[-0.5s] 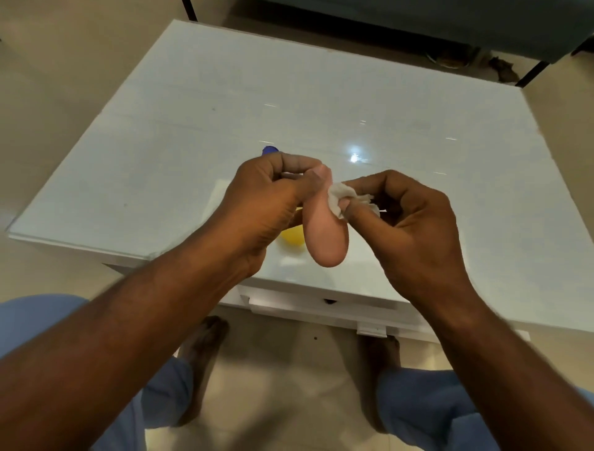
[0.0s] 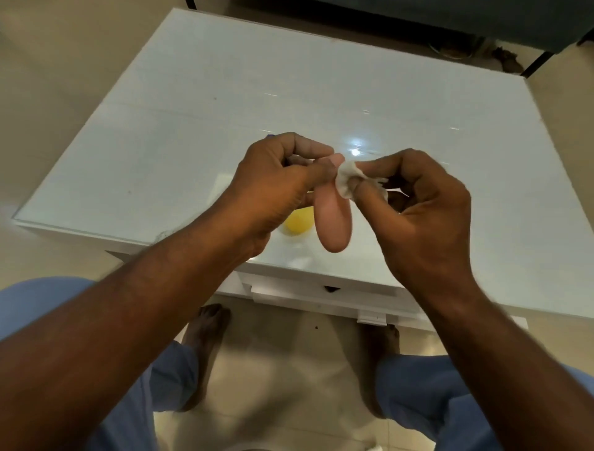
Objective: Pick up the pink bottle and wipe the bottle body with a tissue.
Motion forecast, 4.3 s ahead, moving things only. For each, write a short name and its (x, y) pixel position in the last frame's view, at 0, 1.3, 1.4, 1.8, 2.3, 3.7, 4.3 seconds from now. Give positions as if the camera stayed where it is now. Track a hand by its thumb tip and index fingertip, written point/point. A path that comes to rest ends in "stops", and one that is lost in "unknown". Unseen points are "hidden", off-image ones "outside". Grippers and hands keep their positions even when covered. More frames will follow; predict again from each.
pink bottle: (331, 206) (324, 192) (324, 189) (334, 202) (327, 195) (361, 210) (350, 196)
white tissue: (354, 179) (334, 230) (334, 240) (359, 193) (346, 189) (381, 168) (382, 176)
left hand: (333, 161)/(330, 156) (325, 149)/(320, 146) (325, 145)/(319, 142) (338, 155)/(332, 155) (322, 142)/(319, 148) (351, 162)/(359, 181) (349, 152)/(356, 181)
right hand: (359, 181)/(362, 176) (326, 231)/(341, 231) (329, 242)/(340, 242) (366, 194)/(366, 189) (322, 228)/(345, 175) (373, 172)/(377, 157) (380, 178)/(384, 180)

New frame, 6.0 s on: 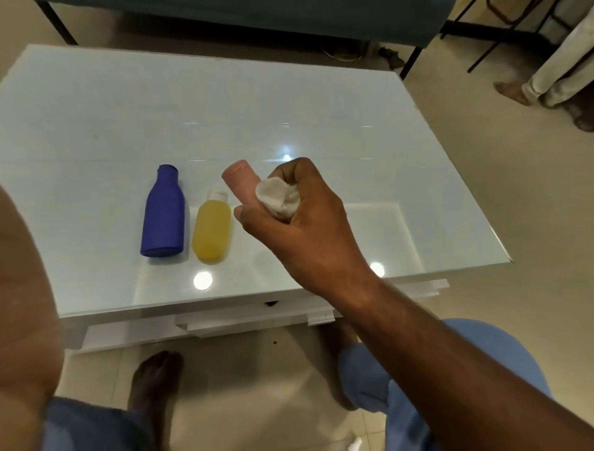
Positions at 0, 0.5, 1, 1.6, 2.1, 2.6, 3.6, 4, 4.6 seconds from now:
pink bottle: (251, 192) (247, 194) (249, 200) (269, 231) (263, 230) (257, 233) (263, 233) stops
white tissue: (278, 197) (274, 200) (273, 202) (263, 194) (265, 201) (261, 210) (263, 282) hidden hidden
right hand: (240, 208)/(270, 188) (238, 213)/(268, 193) (237, 213)/(263, 193) (259, 185)/(254, 180) (265, 200)/(254, 195) (261, 212)/(257, 207) (253, 268)/(237, 247) unknown

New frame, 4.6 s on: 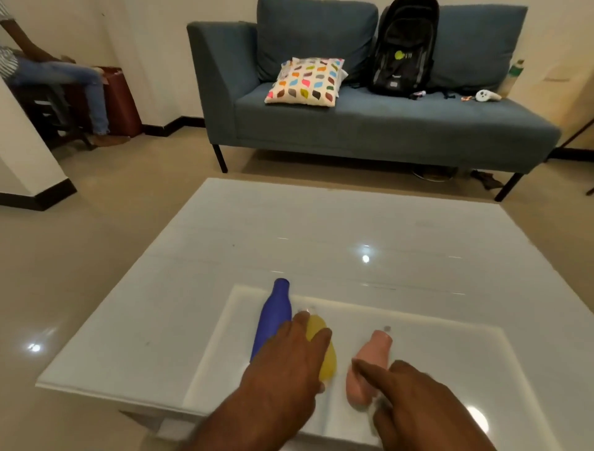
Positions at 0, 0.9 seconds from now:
left hand: (320, 375)/(332, 321) (333, 389)/(336, 333)
right hand: (358, 394)/(349, 379) (386, 382)/(377, 362)

